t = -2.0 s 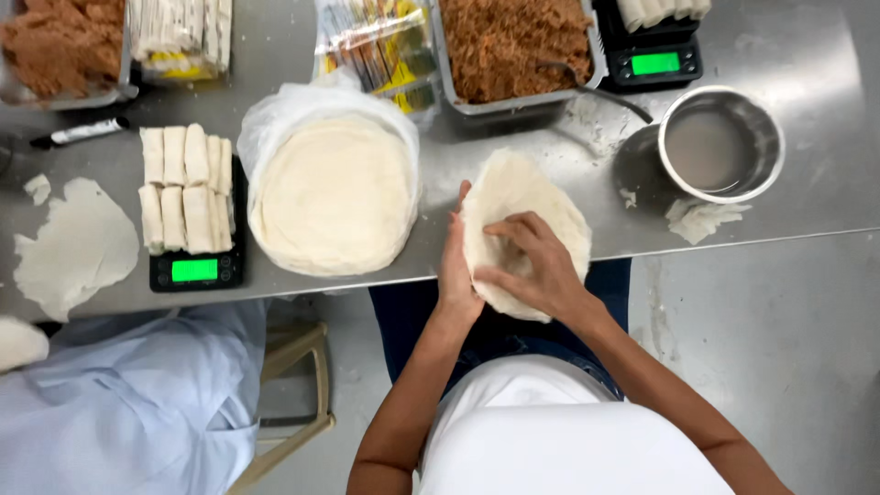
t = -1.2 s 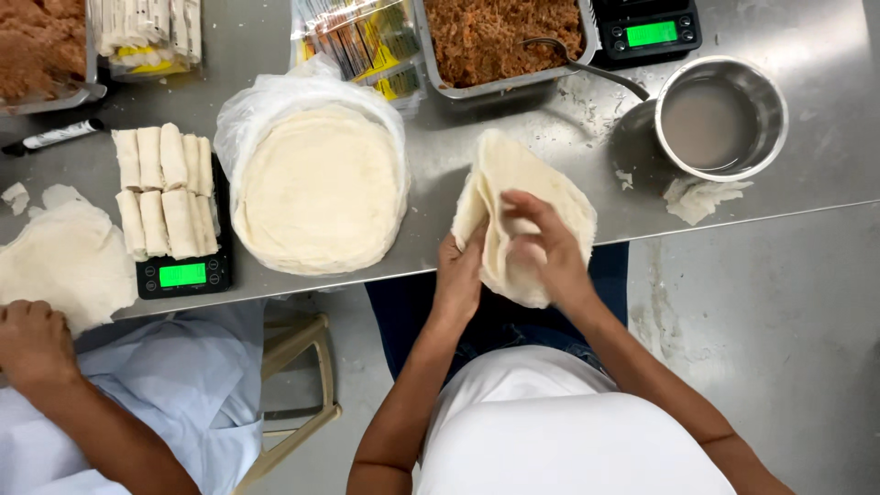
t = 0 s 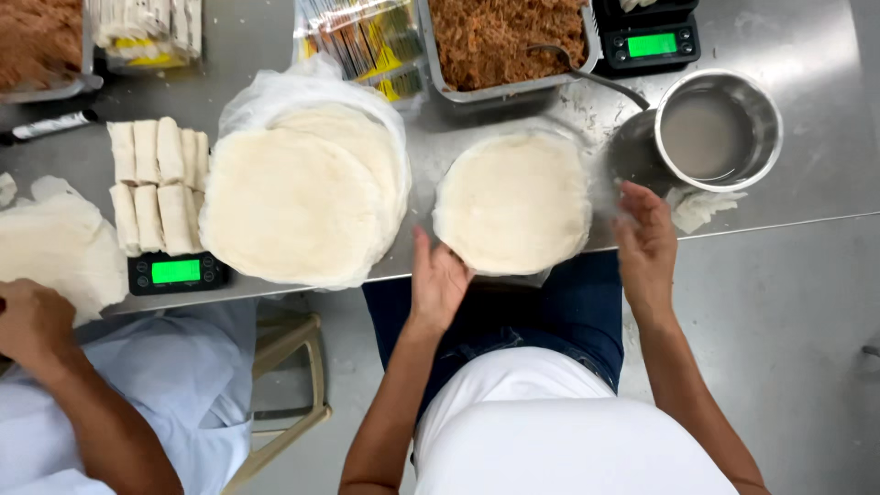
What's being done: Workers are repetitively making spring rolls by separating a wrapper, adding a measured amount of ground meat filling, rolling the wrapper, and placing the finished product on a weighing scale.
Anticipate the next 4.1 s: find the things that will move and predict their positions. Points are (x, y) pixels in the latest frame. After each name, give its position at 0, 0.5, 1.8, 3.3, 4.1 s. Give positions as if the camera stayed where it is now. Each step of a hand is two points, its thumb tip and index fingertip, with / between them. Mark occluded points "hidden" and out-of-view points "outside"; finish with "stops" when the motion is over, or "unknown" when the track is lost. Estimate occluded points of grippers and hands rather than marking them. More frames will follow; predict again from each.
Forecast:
thin stack of round wrappers: (513, 202) (506, 187) (507, 185) (491, 201) (309, 192)
left hand: (403, 230)/(461, 209) (473, 249)/(459, 217) (466, 231)/(453, 207) (443, 187)/(448, 162) (372, 177)/(339, 149)
right hand: (609, 220)/(613, 190) (485, 231)/(486, 228) (472, 233)/(475, 224) (527, 184)/(533, 170) (557, 151)/(557, 135)

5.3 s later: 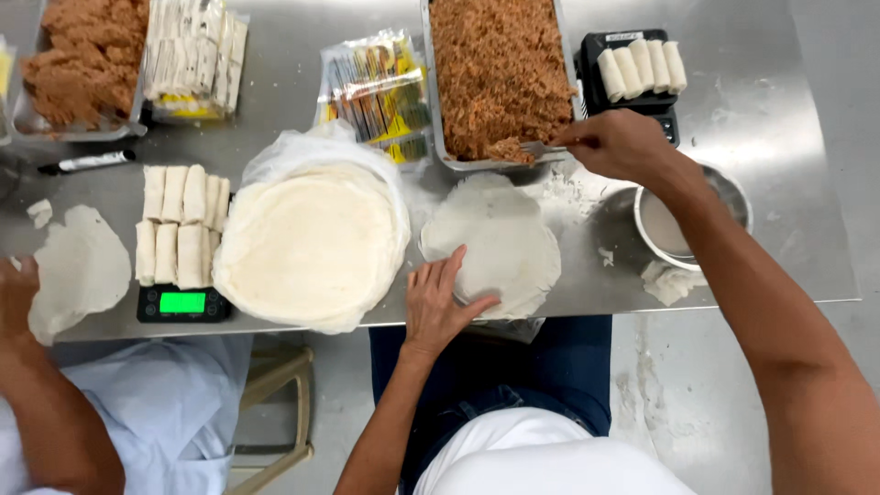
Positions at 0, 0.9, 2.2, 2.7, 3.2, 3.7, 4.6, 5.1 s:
spring roll wrapper: (491, 245) (489, 243) (482, 229) (488, 245) (485, 245) (485, 242) (478, 233) (470, 214)
left hand: (499, 298)/(461, 246) (494, 326)/(491, 302) (454, 284)/(446, 249) (494, 282)/(497, 255) (509, 302)/(501, 268) (478, 277)/(488, 270) (480, 254)/(476, 241) (470, 225)/(469, 203)
right hand: (569, 152)/(555, 143) (574, 184)/(560, 177) (512, 266)/(487, 244) (606, 259)/(596, 246) (526, 209)/(492, 205) (505, 249)/(498, 231) (495, 242)/(490, 234) (491, 244)/(468, 200)

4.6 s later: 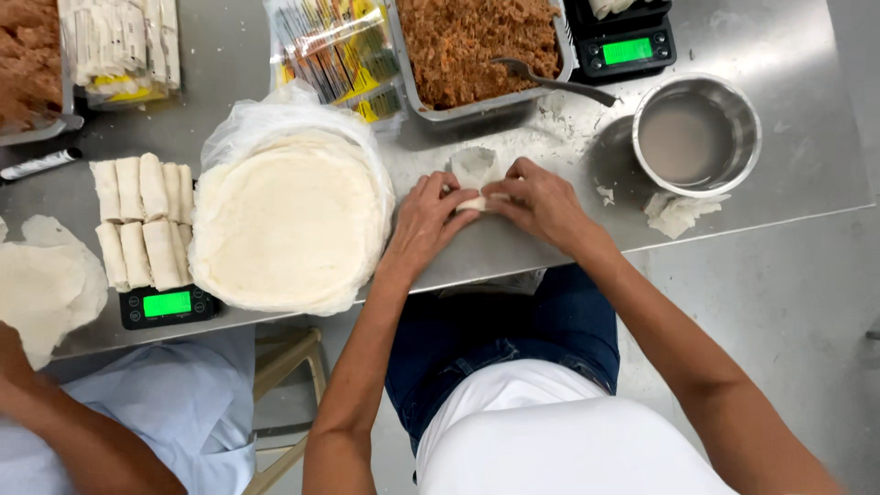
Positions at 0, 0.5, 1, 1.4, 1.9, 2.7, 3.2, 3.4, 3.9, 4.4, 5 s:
thin stack of round wrappers: (291, 227) (291, 227) (291, 227) (291, 227) (312, 234) (494, 186) (497, 194) (490, 204) (495, 213) (480, 225) (493, 249)
spring roll wrapper: (473, 190) (461, 169) (485, 162) outside stops
spring roll wrapper: hidden hidden hidden hidden hidden hidden hidden (479, 220) (481, 224) (487, 227) (509, 224)
left hand: (479, 212)/(472, 198) (464, 182)/(459, 157) (490, 173)/(500, 141) (447, 225)/(420, 174) (339, 241)/(341, 227) (451, 239)/(445, 214) (467, 242)/(452, 211) (454, 247)/(440, 214) (444, 236)/(440, 208) (420, 242)/(418, 196) (458, 235)/(475, 199)
right hand: (492, 197)/(486, 189) (488, 200)/(458, 155) (491, 172)/(486, 146) (569, 27)/outside (554, 31)/(551, 9) (470, 248)/(473, 235) (482, 230)/(485, 198) (482, 209)/(473, 199) (456, 230)/(463, 197) (511, 211)/(499, 201) (527, 211)/(511, 193)

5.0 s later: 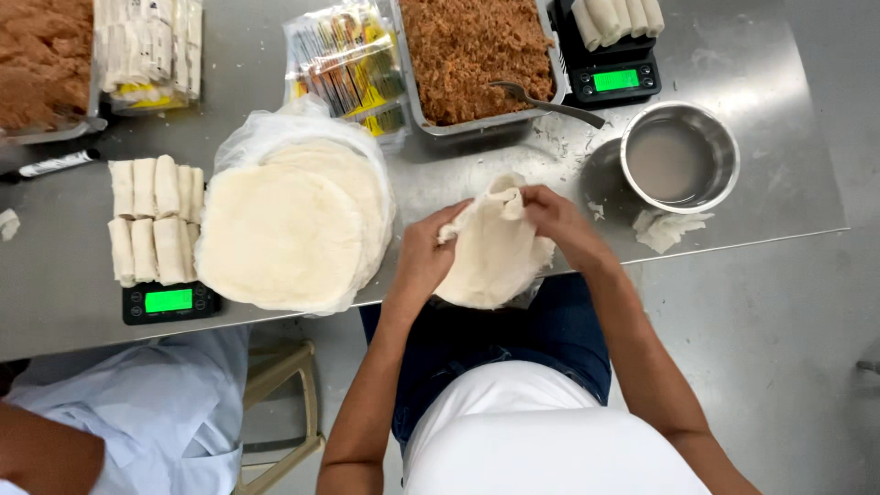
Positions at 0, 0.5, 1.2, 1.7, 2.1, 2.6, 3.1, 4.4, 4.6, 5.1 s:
thin stack of round wrappers: (490, 250) (481, 242) (309, 231) stops
metal fork: (550, 106) (550, 106) (550, 106) (556, 90) (561, 88) (551, 108) (551, 91) stops
spring roll wrapper: (506, 224) (512, 224) (511, 184) (494, 198) (496, 200) (498, 198) (490, 179) (485, 209) stops
left hand: (457, 233)/(474, 199) (443, 216)/(444, 201) (362, 208)/(340, 190) (499, 270)/(478, 265) (489, 258)/(465, 260) (508, 274)/(499, 252) (490, 198)/(489, 185) (488, 235)/(498, 221) (493, 239)/(495, 219) (500, 249)/(500, 226)
right hand: (523, 214)/(508, 198) (512, 202)/(508, 198) (550, 179)/(543, 170) (565, 95)/(562, 90) (590, 86)/(568, 81) (590, 130)/(567, 121) (505, 216)/(500, 204) (547, 238)/(525, 229) (674, 172)/(650, 150) (519, 180)/(480, 170)

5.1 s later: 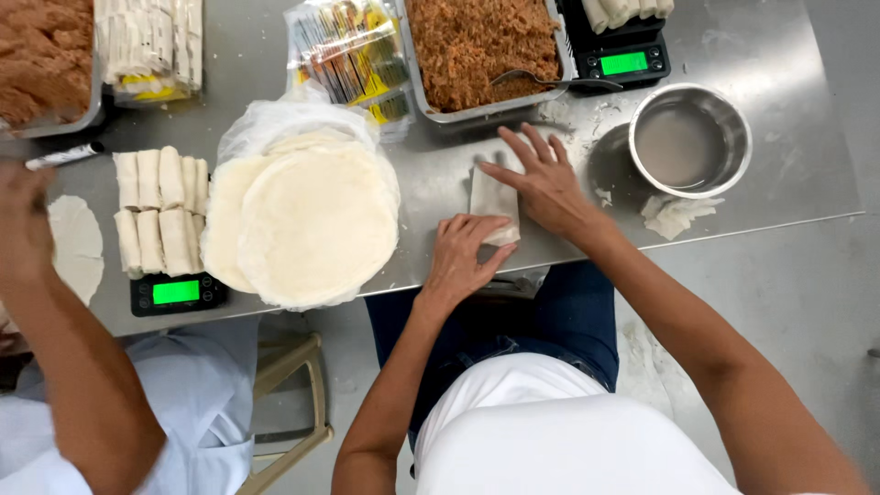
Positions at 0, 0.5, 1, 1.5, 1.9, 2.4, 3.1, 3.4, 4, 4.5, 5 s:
thin stack of round wrappers: (318, 226) (318, 226) (318, 226) (318, 226) (318, 226) (318, 226) (359, 203) (472, 196) (488, 189) (489, 205) (484, 218)
spring roll wrapper: (494, 203) (493, 205) (491, 200) (488, 187) (487, 163) (518, 132) (594, 8) stops
left hand: (509, 243)/(508, 221) (496, 220)/(500, 214) (496, 205)/(494, 203) (488, 192)/(487, 183) (494, 183)/(493, 137) (495, 179)/(497, 148) (385, 215)/(385, 194) (449, 204)/(412, 169) (453, 230)/(450, 221) (454, 230)/(451, 224) (440, 238)/(440, 234)
right hand: (527, 174)/(487, 164) (509, 224)/(509, 215) (506, 205)/(502, 198) (504, 195)/(500, 187) (507, 182)/(488, 145) (531, 140)/(525, 126) (548, 90)/(539, 62) (533, 186)/(500, 180) (478, 216)/(478, 218) (457, 221)/(462, 193) (486, 196)/(481, 197)

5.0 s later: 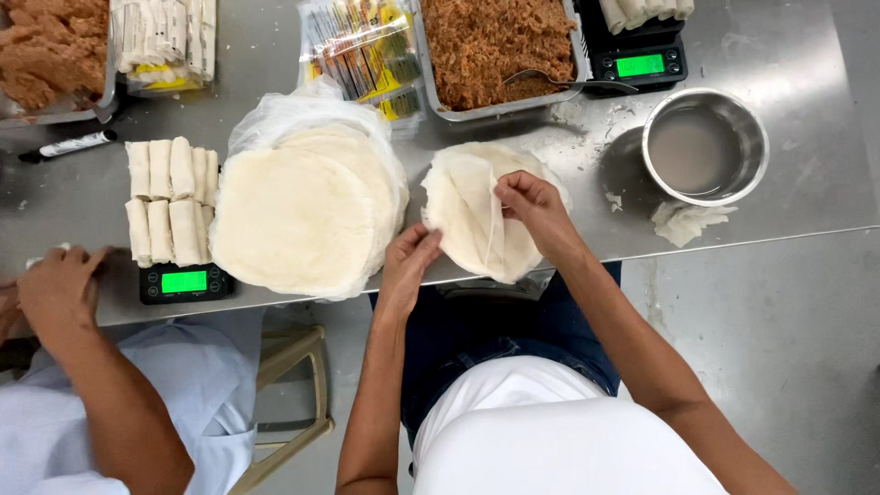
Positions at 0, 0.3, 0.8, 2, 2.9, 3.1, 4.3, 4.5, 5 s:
thin stack of round wrappers: (492, 213) (489, 227) (490, 239) (312, 207) stops
metal fork: (571, 84) (571, 84) (571, 84) (571, 84) (547, 78) (551, 130) (560, 90) stops
spring roll wrapper: (470, 206) (497, 202) (501, 209) (494, 191) (491, 193) (491, 200) (492, 178) (485, 173) (486, 168)
left hand: (447, 232)/(447, 228) (458, 213)/(456, 201) (445, 206)/(455, 176) (494, 234)/(480, 237) (500, 239)/(465, 196) (501, 243)/(458, 189) (482, 179)/(480, 181) (494, 221)/(476, 173) (504, 211)/(509, 196)
right hand: (495, 191)/(490, 192) (532, 171)/(519, 163) (520, 185)/(513, 187) (579, 207)/(573, 189) (567, 70)/(543, 71) (579, 146)/(569, 140) (506, 174)/(493, 168) (496, 220)/(492, 210) (537, 204)/(541, 195)

